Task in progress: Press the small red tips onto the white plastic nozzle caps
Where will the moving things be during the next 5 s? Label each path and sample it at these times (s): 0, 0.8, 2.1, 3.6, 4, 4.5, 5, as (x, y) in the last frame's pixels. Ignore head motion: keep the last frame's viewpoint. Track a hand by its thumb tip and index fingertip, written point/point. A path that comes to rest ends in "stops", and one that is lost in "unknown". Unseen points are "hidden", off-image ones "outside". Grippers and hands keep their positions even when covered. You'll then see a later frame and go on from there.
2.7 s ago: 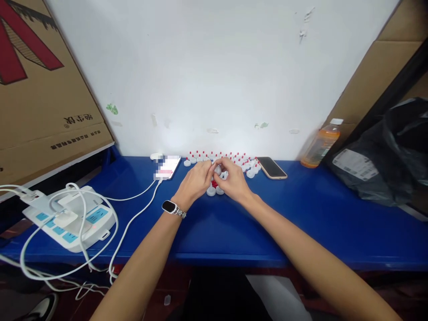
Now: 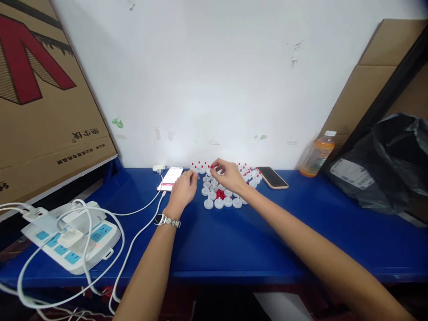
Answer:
white nozzle cap with red tip: hidden hidden (205, 176) (226, 178) (246, 178) (235, 209) (233, 207)
left hand: (197, 173)/(198, 180) (207, 167)/(210, 179) (194, 186)/(197, 189) (221, 170)/(221, 181) (223, 180)/(223, 183) (220, 180)/(219, 185) (208, 177)/(208, 184)
right hand: (211, 170)/(210, 170) (227, 175)/(221, 173) (203, 177)/(204, 177) (231, 178)/(225, 174) (245, 178)/(245, 177) (239, 206)/(236, 208) (221, 169)/(221, 169)

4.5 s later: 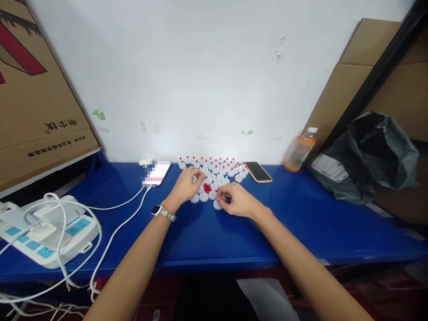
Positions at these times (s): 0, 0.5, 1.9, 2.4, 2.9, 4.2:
white nozzle cap with red tip: hidden (193, 161) (193, 161) (193, 161) (195, 164) (206, 175)
white nozzle cap with red tip: hidden (208, 166) (228, 167) (222, 172) hidden hidden
left hand: (204, 175)/(203, 180) (192, 172)/(193, 179) (202, 168)/(203, 178) (198, 172)/(201, 174) (185, 173)/(184, 181) (204, 173)/(203, 178)
right hand: (221, 200)/(218, 202) (207, 165)/(208, 165) (225, 170)/(223, 168) (218, 170)/(220, 170) (197, 163)/(196, 163) (206, 179)/(202, 168)

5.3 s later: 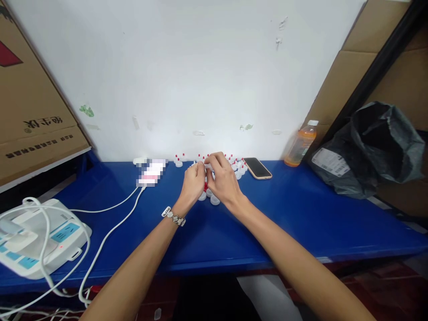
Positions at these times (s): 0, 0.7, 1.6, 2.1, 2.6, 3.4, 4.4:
white nozzle cap with red tip: (208, 169) (233, 176) hidden hidden hidden hidden hidden
white nozzle cap with red tip: hidden hidden (188, 160) (191, 156) (219, 173) (235, 168) hidden
left hand: (196, 160)/(199, 174) (213, 177)/(212, 182) (180, 174)/(180, 183) (184, 169)/(182, 179) (216, 173)/(215, 176) (208, 177)/(209, 180) (180, 179)/(179, 186)
right hand: (219, 168)/(209, 162) (233, 177)/(231, 176) (184, 159)/(188, 159) (186, 157)/(185, 156) (219, 176)/(214, 169) (234, 169)/(233, 167) (186, 156)/(188, 154)

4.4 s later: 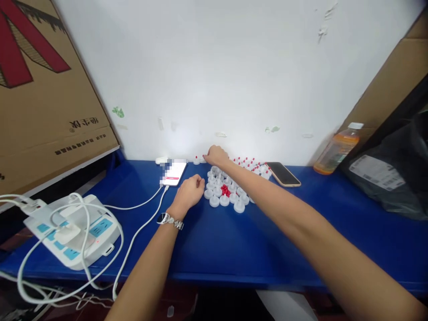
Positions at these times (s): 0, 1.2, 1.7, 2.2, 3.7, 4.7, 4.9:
white nozzle cap with red tip: (197, 160) (197, 160) (197, 160) (197, 160) (197, 157) (260, 169) (258, 178)
white nozzle cap with red tip: (205, 159) (240, 177) (236, 176) (246, 178) hidden hidden hidden
left hand: (203, 180)/(201, 187) (238, 175)/(235, 183) (234, 167)/(236, 180) (230, 177)/(228, 182) (202, 178)/(199, 186) (223, 165)/(221, 176) (230, 180)/(230, 181)
right hand: (207, 157)/(209, 155) (242, 181)/(239, 177) (241, 176)/(233, 174) (247, 177)/(246, 174) (198, 155)/(199, 155) (258, 169)/(254, 166) (255, 178)/(254, 176)

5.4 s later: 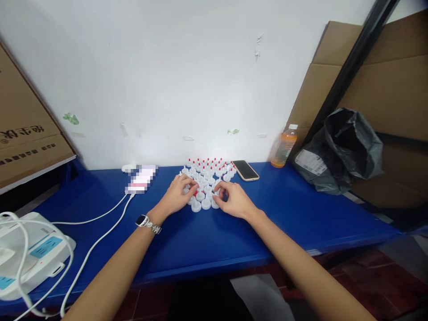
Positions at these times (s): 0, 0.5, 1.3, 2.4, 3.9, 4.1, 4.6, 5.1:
white nozzle cap with red tip: hidden hidden hidden (204, 186) (204, 176) (229, 162) (216, 169) (213, 169)
left hand: (198, 185)/(199, 189) (203, 185)/(200, 187) (192, 185)/(190, 188) (202, 189)/(200, 190) (199, 174)/(199, 182) (178, 161)/(182, 172) (197, 182)/(198, 184) (199, 183)/(199, 188)
right hand: (217, 197)/(216, 194) (208, 184)/(209, 185) (202, 191)/(203, 191) (206, 188)/(203, 188) (203, 178)/(199, 174) (224, 164)/(222, 161) (215, 169)/(214, 169) (212, 169)/(212, 171)

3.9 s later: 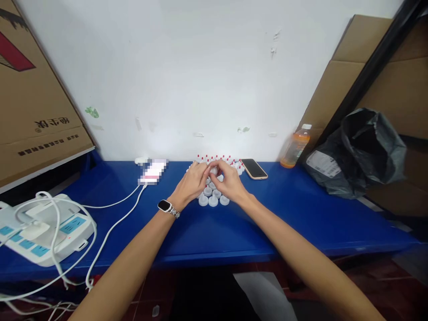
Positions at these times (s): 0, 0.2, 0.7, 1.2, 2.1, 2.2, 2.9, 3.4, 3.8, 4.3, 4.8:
white nozzle cap with red tip: (213, 171) (238, 158) (224, 166) (221, 166) hidden hidden hidden hidden hidden hidden hidden
white nozzle cap with red tip: hidden hidden hidden hidden (211, 172) (211, 172) (210, 173) (221, 163) (213, 164) hidden hidden
left hand: (209, 169)/(208, 177) (189, 155)/(192, 166) (206, 177)/(206, 179) (208, 178)/(207, 182) (208, 172)/(205, 175) (208, 171)/(205, 176) (205, 167)/(202, 176) (203, 174)/(204, 176) (202, 174)/(200, 179) (206, 177)/(203, 181) (204, 170)/(202, 174)
right hand: (213, 173)/(209, 169) (233, 160)/(231, 158) (224, 165)/(222, 165) (220, 166)/(220, 167) (209, 174)/(203, 167) (209, 175)/(205, 168) (211, 173)/(208, 167) (219, 163)/(218, 162) (213, 164)/(212, 165) (206, 162)/(209, 161) (207, 168)/(204, 165)

